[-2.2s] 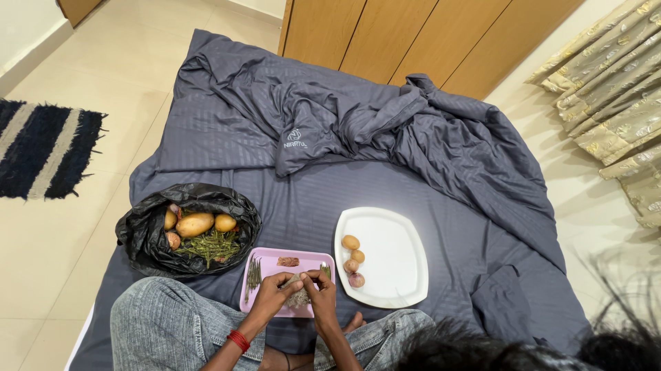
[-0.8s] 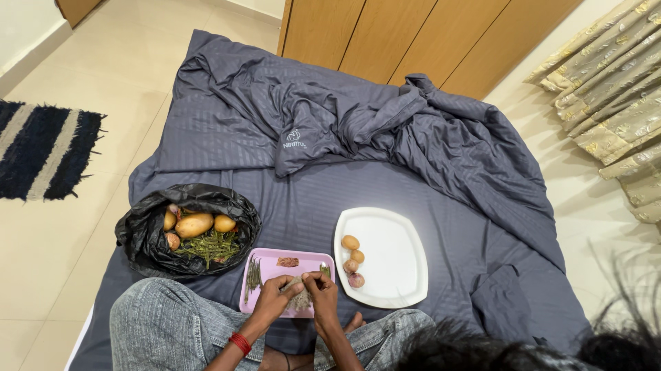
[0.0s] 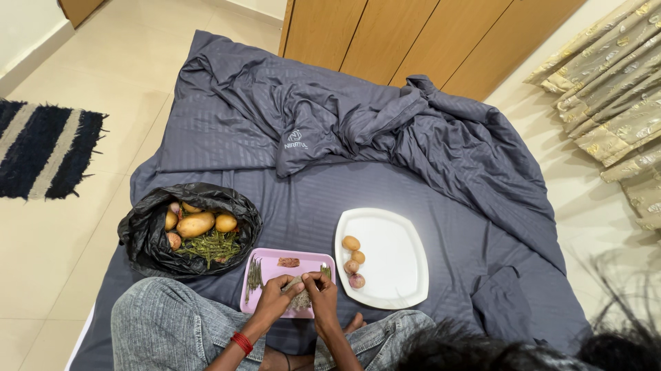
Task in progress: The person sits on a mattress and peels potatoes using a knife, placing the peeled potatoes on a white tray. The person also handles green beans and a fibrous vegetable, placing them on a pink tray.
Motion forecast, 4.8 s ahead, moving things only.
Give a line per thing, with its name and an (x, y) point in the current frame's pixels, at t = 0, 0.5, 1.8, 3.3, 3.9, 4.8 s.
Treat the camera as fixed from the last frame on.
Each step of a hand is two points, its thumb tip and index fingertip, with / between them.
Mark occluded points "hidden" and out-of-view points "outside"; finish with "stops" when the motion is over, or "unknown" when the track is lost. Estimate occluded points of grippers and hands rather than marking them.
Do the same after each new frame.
grey wiping cloth: (299, 297) (298, 297) (298, 300) (285, 290) (288, 290) (258, 269)
green bean: (301, 278) (301, 279) (306, 284) (326, 277) hidden hidden
left hand: (303, 284)/(300, 291) (302, 284)/(302, 285) (303, 289)/(300, 292) (289, 279)/(286, 281) (290, 280)/(286, 281) (256, 258)/(261, 254)
right hand: (306, 277)/(304, 279) (305, 277)/(303, 280) (312, 273)/(311, 277) (329, 267)/(328, 262) (335, 269)/(335, 262) (278, 246)/(274, 240)

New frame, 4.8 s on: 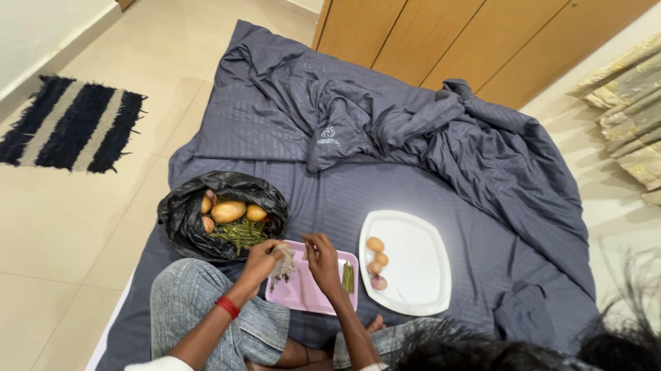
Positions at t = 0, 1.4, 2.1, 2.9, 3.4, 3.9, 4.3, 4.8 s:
grey wiping cloth: (284, 264) (281, 256) (319, 281) hidden hidden hidden (310, 276) hidden
yellow-brown potato: (256, 212) (276, 214) (330, 277) (330, 275) (328, 277) (330, 278) stops
left hand: (283, 252)/(288, 249) (282, 244)/(285, 248) (329, 282)/(332, 267) (331, 295)/(338, 283) (328, 294)/(334, 282) (328, 291)/(333, 282) (317, 274)/(320, 272) (324, 283)/(326, 281)
right hand: (306, 243)/(302, 237) (275, 218)/(273, 204) (343, 265)/(327, 273) (340, 270)/(325, 271) (339, 273)/(324, 272) (340, 272)/(326, 272) (338, 269)/(323, 275) (335, 273)/(321, 280)

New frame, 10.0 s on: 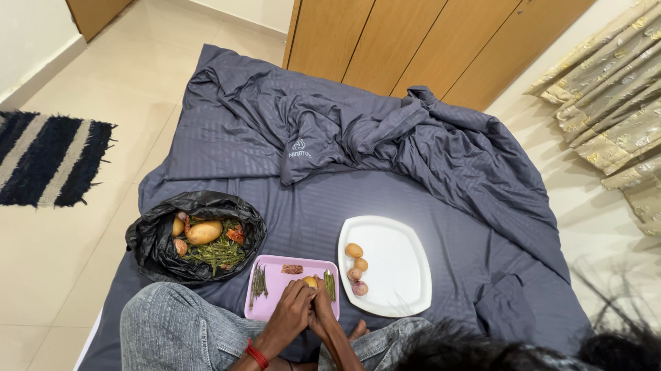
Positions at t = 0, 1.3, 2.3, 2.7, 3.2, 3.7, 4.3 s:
left hand: (310, 298)/(312, 295) (304, 285)/(306, 282) (301, 284)/(304, 283) (300, 283)/(303, 284) (304, 286)/(307, 285) (301, 285)/(302, 284) (311, 306)/(317, 296)

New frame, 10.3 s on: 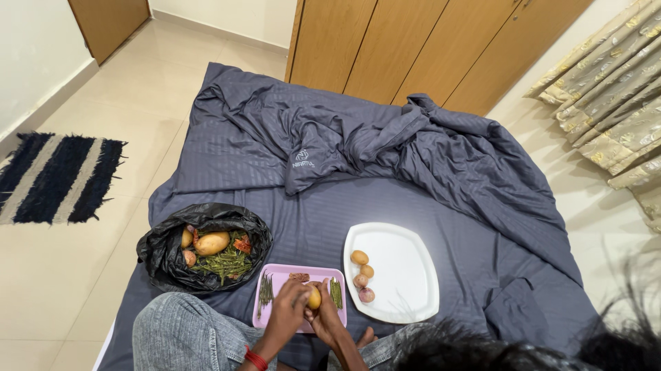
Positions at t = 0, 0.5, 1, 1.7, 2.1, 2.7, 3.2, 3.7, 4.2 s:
left hand: (305, 294)/(308, 291) (305, 296)/(308, 295) (304, 295)/(309, 293) (306, 298)/(312, 294) (306, 296)/(309, 295) (308, 312)/(316, 304) stops

